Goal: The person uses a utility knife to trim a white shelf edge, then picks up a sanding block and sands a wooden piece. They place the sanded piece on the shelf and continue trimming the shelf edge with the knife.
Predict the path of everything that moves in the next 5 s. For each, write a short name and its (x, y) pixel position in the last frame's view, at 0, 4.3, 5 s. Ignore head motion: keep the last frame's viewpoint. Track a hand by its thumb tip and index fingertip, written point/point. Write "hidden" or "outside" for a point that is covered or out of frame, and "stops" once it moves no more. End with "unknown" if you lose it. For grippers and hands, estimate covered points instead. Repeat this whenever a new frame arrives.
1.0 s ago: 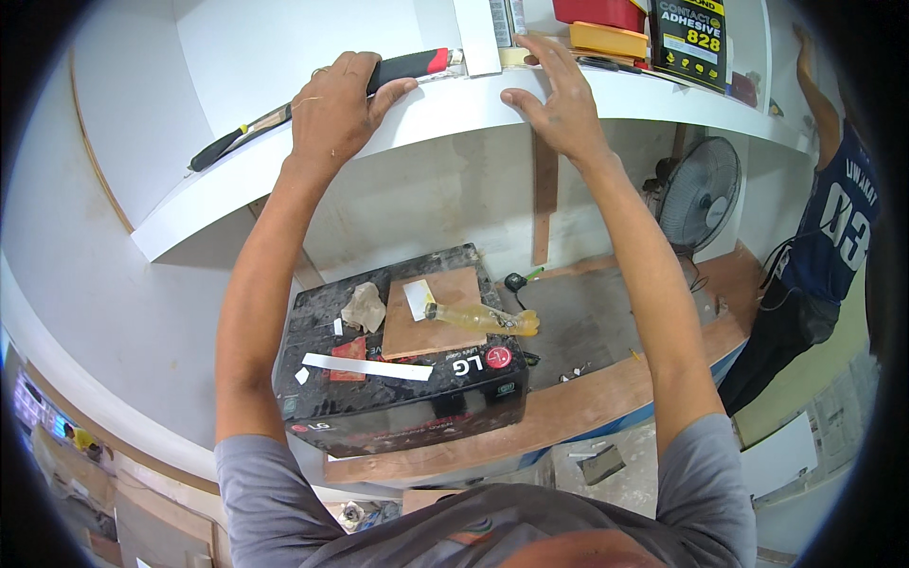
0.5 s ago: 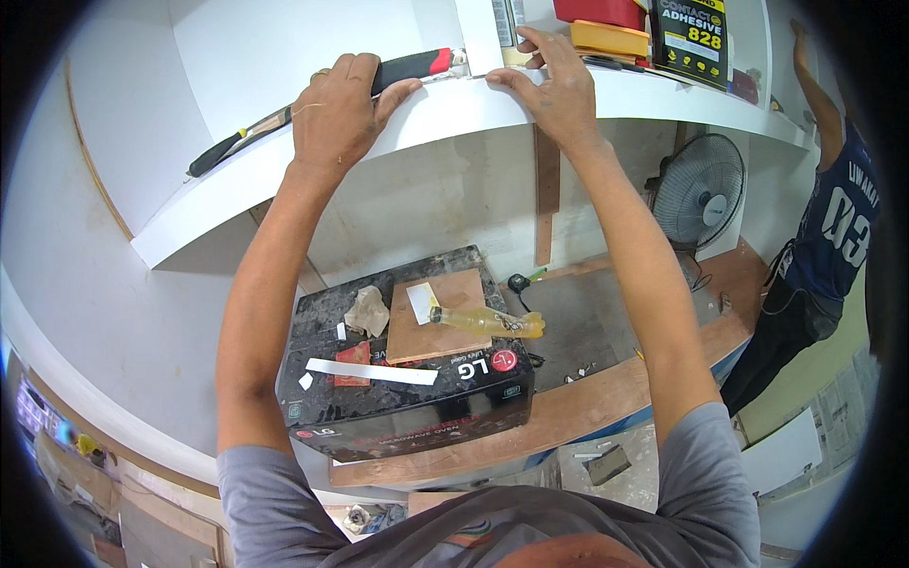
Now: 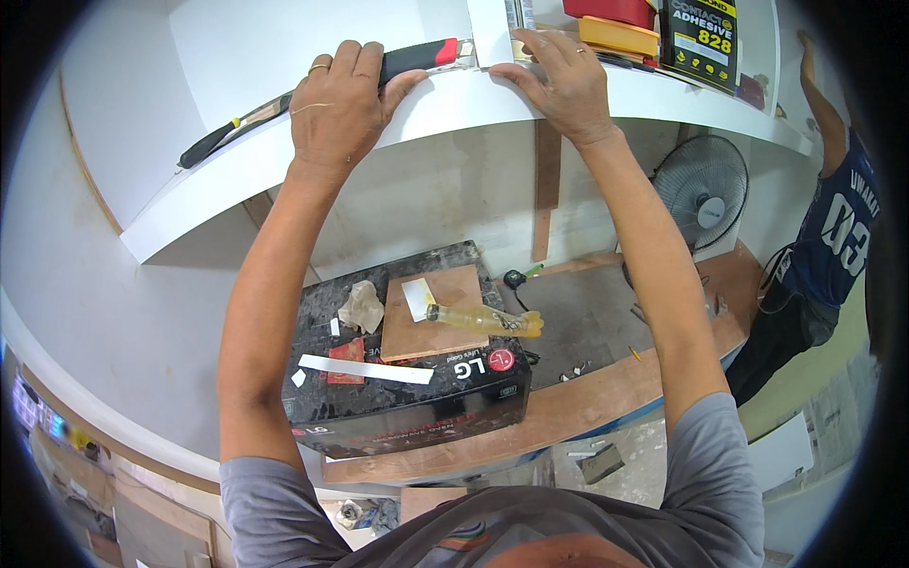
olive-brown sandpaper sheet with flat metal backing: (601, 463) (691, 413) (673, 355)
left hand: (418, 78)/(372, 57) (361, 63)/(321, 44) (381, 71)/(346, 52)
right hand: (492, 74)/(512, 38) (703, 425)/(713, 420) (686, 354)/(691, 344)

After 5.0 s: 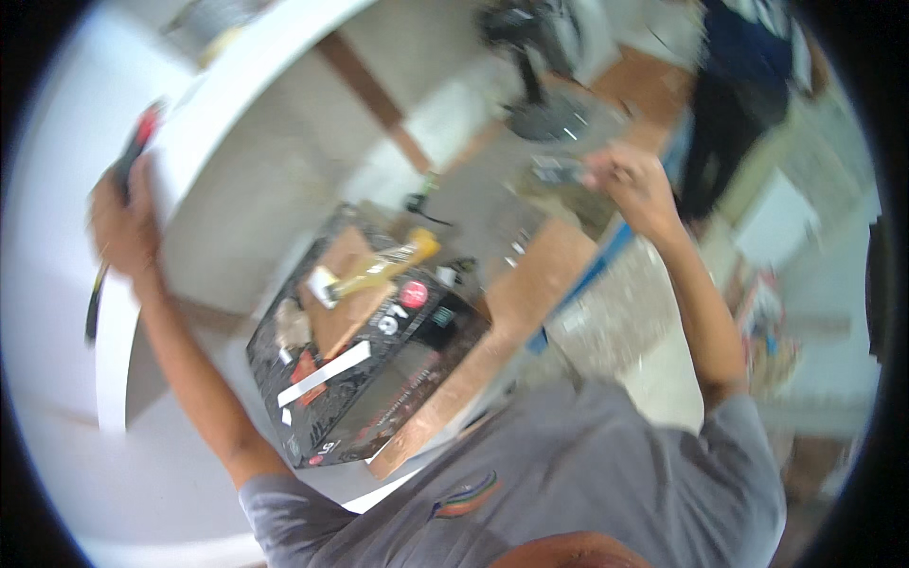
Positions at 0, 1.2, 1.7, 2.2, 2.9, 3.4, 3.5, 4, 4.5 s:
olive-brown sandpaper sheet with flat metal backing: (571, 192) (234, 111) (238, 102) (236, 93) (230, 102) (229, 101) (227, 103) (215, 116) (228, 103)
left hand: (148, 156)/(122, 163) (165, 143)/(133, 160) stops
right hand: (590, 182)/(592, 168) (239, 92)/(234, 75) (251, 70)/(228, 67) (238, 61)/(225, 52) (229, 74)/(225, 63) (229, 70)/(230, 59) (227, 73)/(228, 62) (218, 86)/(220, 74) (234, 70)/(232, 64)

